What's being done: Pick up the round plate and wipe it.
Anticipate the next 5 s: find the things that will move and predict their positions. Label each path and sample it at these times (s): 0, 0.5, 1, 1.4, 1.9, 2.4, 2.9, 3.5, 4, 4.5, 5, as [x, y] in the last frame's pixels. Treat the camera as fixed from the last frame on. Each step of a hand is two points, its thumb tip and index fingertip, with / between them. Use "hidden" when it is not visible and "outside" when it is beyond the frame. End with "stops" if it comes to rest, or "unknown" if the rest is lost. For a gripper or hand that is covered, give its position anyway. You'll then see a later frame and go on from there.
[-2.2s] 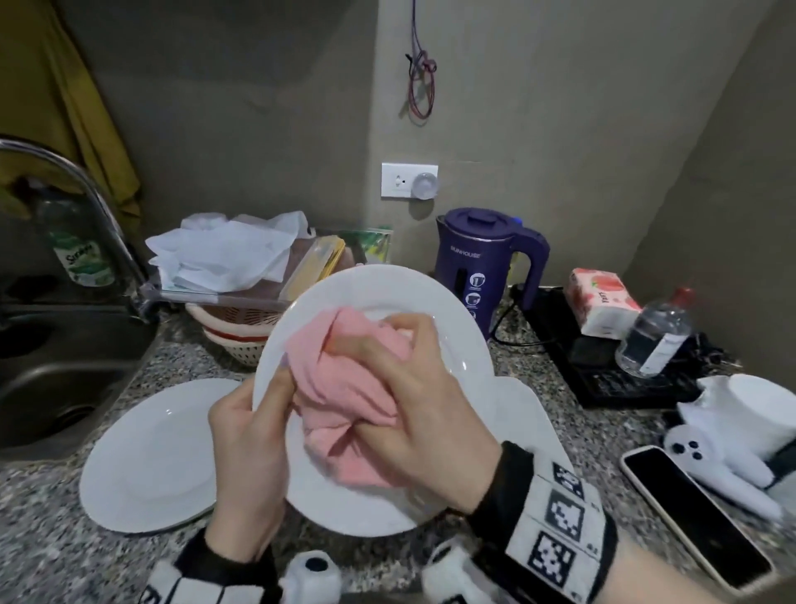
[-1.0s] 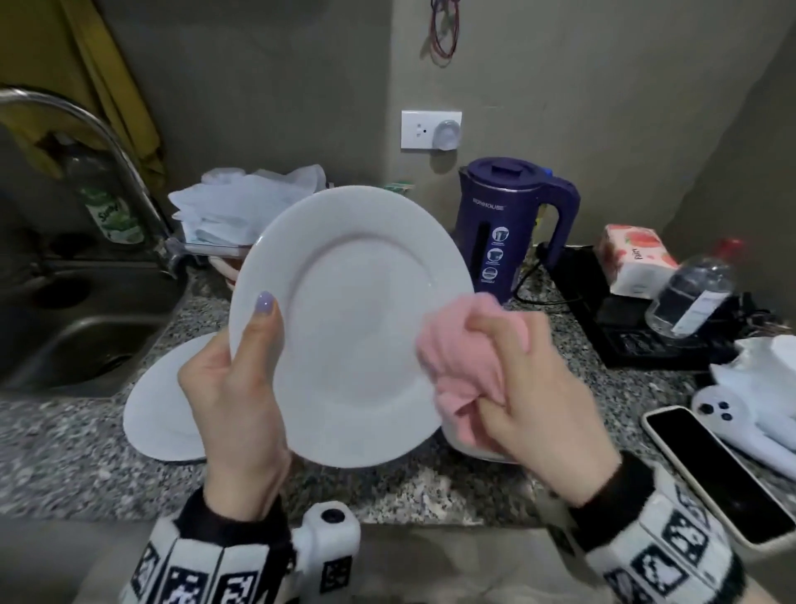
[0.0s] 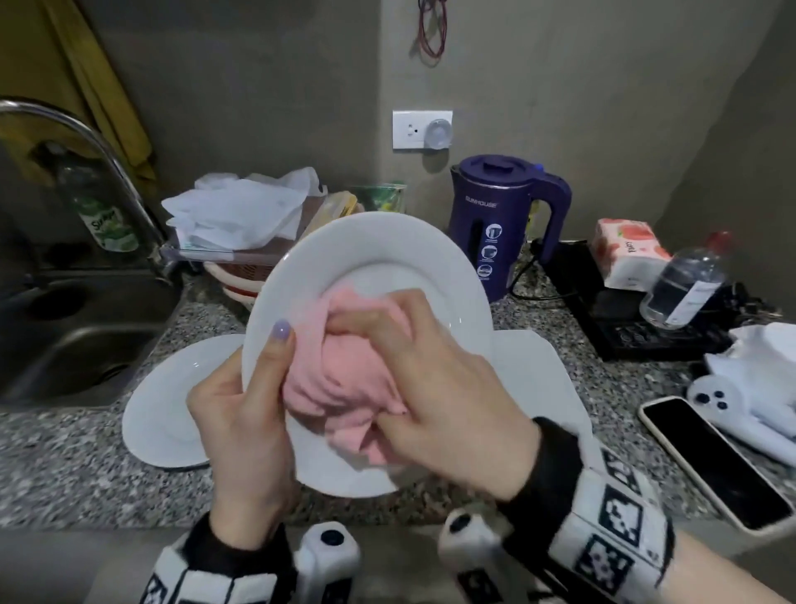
round white plate: [368, 354] [357, 363] [393, 328] [424, 375] [424, 375] [409, 371] [415, 429] [426, 441] [410, 420] [400, 415] [408, 412]
pink cloth: [346, 369] [433, 291] [537, 351] [550, 354] [587, 283] [437, 359] [411, 429] [434, 442] [407, 399] [391, 407] [427, 443]
left hand: [283, 324]/[308, 353] [275, 336]/[301, 335] [290, 350]/[291, 310] [357, 341]/[378, 332] [356, 367]/[353, 343] [346, 371]/[343, 343] [350, 421]/[363, 410] [338, 366]/[316, 354] [412, 442]/[414, 356] [407, 428]/[395, 370] [436, 481]/[429, 426]
right hand: [380, 402]/[331, 317] [451, 321]/[430, 245] [505, 363]/[485, 339] [516, 370]/[498, 339] [564, 312]/[592, 220] [452, 400]/[426, 317] [400, 485]/[407, 321] [490, 423]/[460, 416] [474, 404]/[455, 397] [458, 413]/[446, 396] [472, 409]/[449, 409]

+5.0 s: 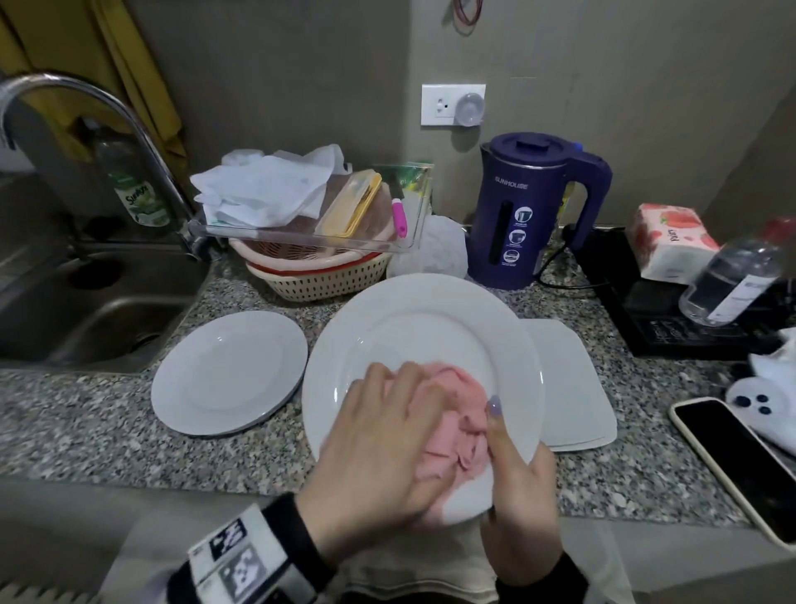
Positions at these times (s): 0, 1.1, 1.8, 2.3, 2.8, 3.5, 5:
round white plate: [423, 397] [453, 392] [489, 383] [472, 374] [441, 395] [456, 379] [487, 410]
pink cloth: [442, 430] [443, 434] [354, 393] [315, 374] [473, 419] [484, 447] [409, 388]
left hand: [449, 468]/[444, 413] [447, 460]/[428, 405] [387, 394]/[353, 351] [351, 377]/[349, 358] [472, 454]/[472, 388] [485, 495]/[483, 427] [406, 410]/[389, 319]
right hand: [490, 398]/[466, 397] [524, 410]/[495, 401] [546, 413]/[548, 384] [600, 390]/[561, 368] [488, 413]/[477, 400] [527, 404]/[488, 403] [579, 430]/[519, 422]

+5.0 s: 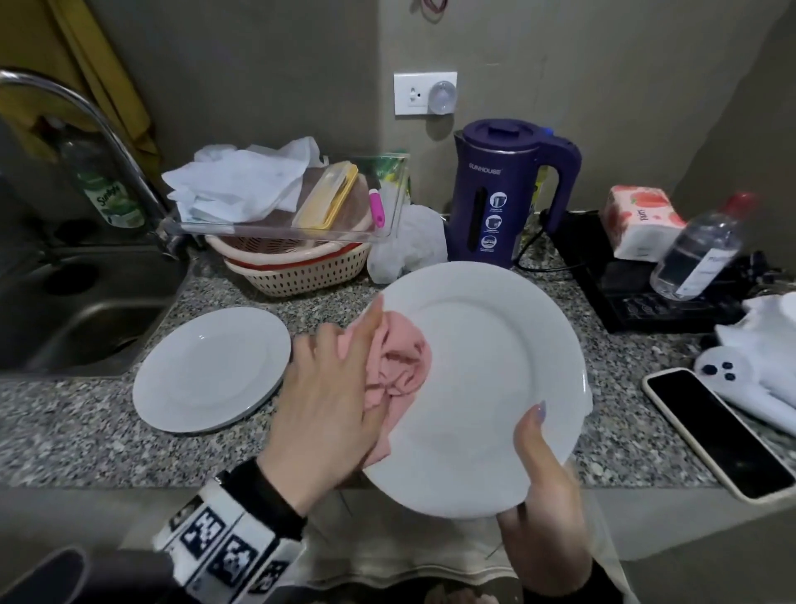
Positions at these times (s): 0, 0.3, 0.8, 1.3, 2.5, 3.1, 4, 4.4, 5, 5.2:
round white plate: [463, 387] [440, 390] [419, 359] [458, 353] [419, 390] [378, 361] [368, 296] [361, 298] [317, 316] [368, 326]
pink cloth: [387, 371] [448, 401] [404, 306] [395, 341] [432, 401] [405, 297] [424, 428] [509, 270] [496, 318] [353, 351]
left hand: [384, 392]/[365, 305] [437, 428]/[440, 341] [397, 327]/[383, 270] [389, 367]/[384, 315] [341, 353]/[381, 359] [301, 336]/[318, 320] [298, 306]/[301, 292] [274, 314]/[282, 296] [241, 314]/[258, 303] [303, 313]/[311, 322]
right hand: [545, 398]/[495, 399] [496, 383]/[471, 395] [492, 354]/[470, 343] [535, 376]/[504, 334] [494, 371]/[452, 362] [405, 347]/[395, 265] [406, 386]/[435, 384] [467, 270]/[498, 236] [472, 348]/[521, 273] [361, 402]/[325, 318]

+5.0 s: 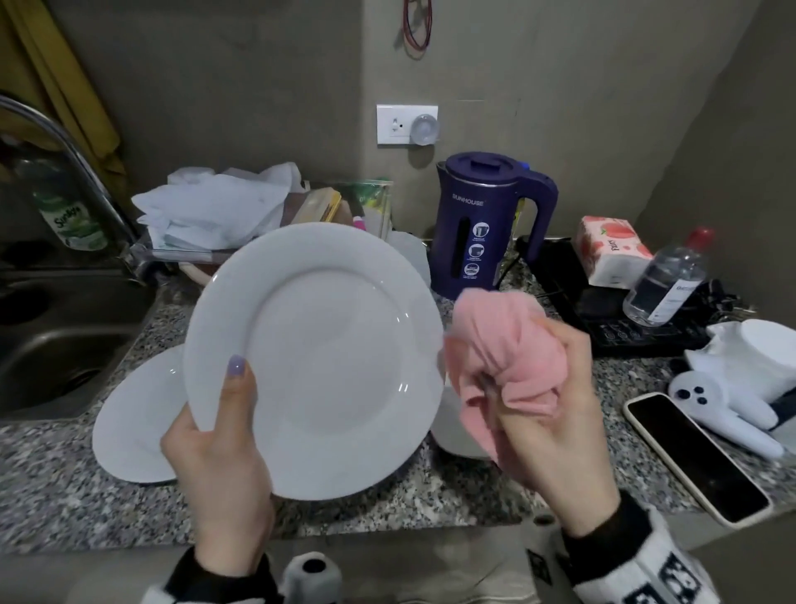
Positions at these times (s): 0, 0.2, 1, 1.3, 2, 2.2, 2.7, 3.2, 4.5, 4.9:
round white plate: [315, 360] [370, 370] [369, 374] [372, 375] [390, 356] [377, 333] [385, 334] [337, 351] [346, 329] [352, 348]
pink cloth: [504, 364] [355, 398] [378, 341] [501, 357] [521, 336] [475, 407] [498, 385] [486, 339] [439, 421] [490, 357]
left hand: [234, 361]/[250, 348] [300, 357]/[310, 369] [298, 352]/[310, 386] [285, 362]/[313, 349] [269, 343]/[278, 318] [267, 367]/[262, 335] [259, 355]/[266, 321] [230, 348]/[240, 318] [246, 335]/[268, 315] [238, 364]/[247, 332]
right hand: [479, 393]/[528, 318] [363, 453]/[326, 364] [381, 416]/[371, 315] [477, 331]/[467, 299] [496, 326]/[507, 302] [460, 378]/[480, 370] [469, 363]/[511, 350] [451, 342]/[481, 269] [427, 389]/[407, 383] [477, 327]/[464, 310]

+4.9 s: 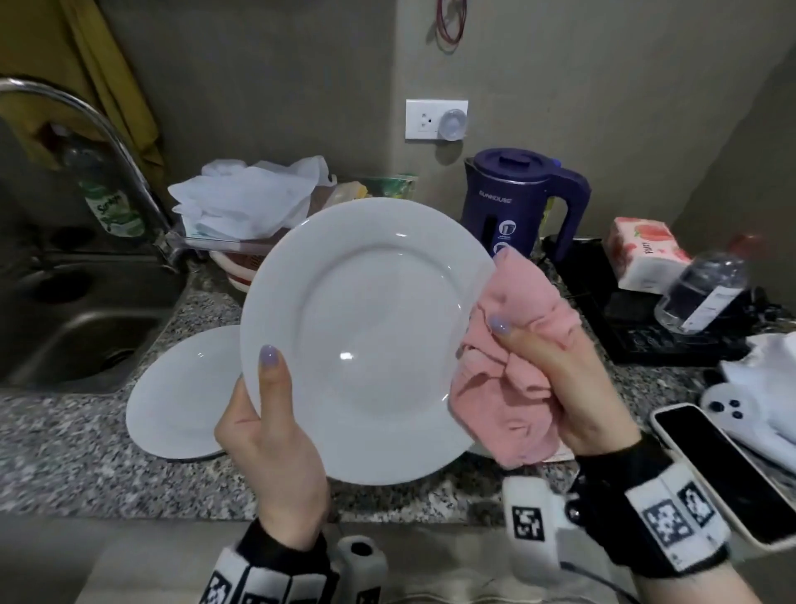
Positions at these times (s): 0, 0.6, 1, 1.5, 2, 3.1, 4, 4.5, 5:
round white plate: [374, 340] [352, 363] [411, 435] [406, 442] [421, 430] [466, 409] [450, 379] [402, 447] [426, 413]
pink cloth: [512, 356] [537, 394] [437, 434] [430, 460] [434, 432] [352, 415] [331, 475] [269, 394] [388, 417]
left hand: [264, 350]/[273, 319] [261, 350]/[270, 323] [332, 396]/[350, 394] [320, 390]/[345, 390] [458, 530]/[428, 350] [375, 455]/[374, 389] [378, 405]/[372, 383] [334, 396]/[347, 352] [423, 438]/[381, 340]
right hand: [500, 325]/[488, 307] [517, 354]/[520, 337] [409, 414]/[440, 323] [470, 447]/[442, 435] [492, 404]/[453, 400] [531, 422]/[511, 411] [524, 412]/[505, 391] [478, 391]/[444, 401] [491, 403]/[454, 441]

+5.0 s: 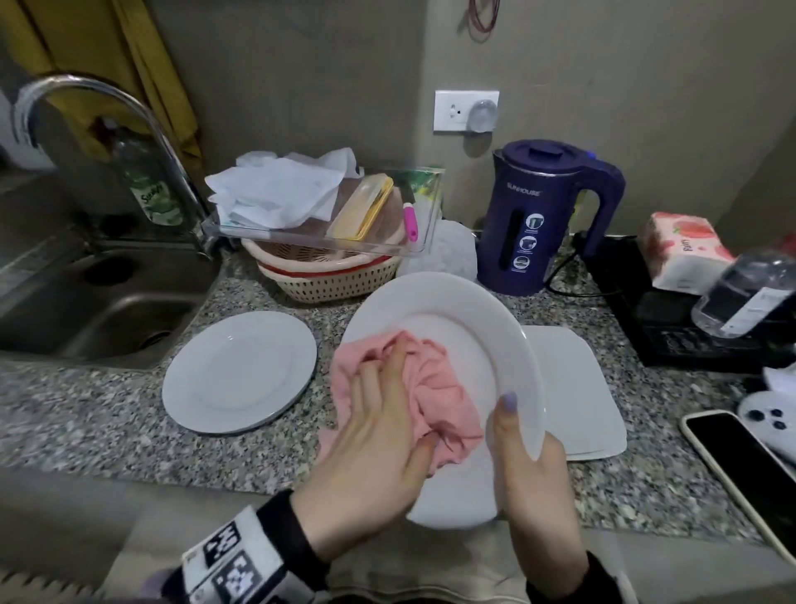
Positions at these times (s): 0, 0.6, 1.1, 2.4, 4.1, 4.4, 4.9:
round white plate: [442, 399] [469, 378] [477, 384] [446, 393] [491, 386] [478, 389] [474, 400]
pink cloth: [404, 401] [433, 411] [388, 378] [410, 344] [379, 411] [449, 409] [423, 402]
left hand: [438, 424]/[400, 326] [438, 447]/[437, 382] [427, 410]/[415, 358] [431, 394]/[451, 337] [423, 487]/[443, 405] [491, 496]/[503, 420] [471, 442]/[482, 348]
right hand: [508, 392]/[469, 428] [536, 397]/[517, 376] [541, 404]/[525, 382] [531, 382]/[493, 396] [586, 415]/[530, 403] [561, 402]/[527, 397] [565, 395]/[524, 386]

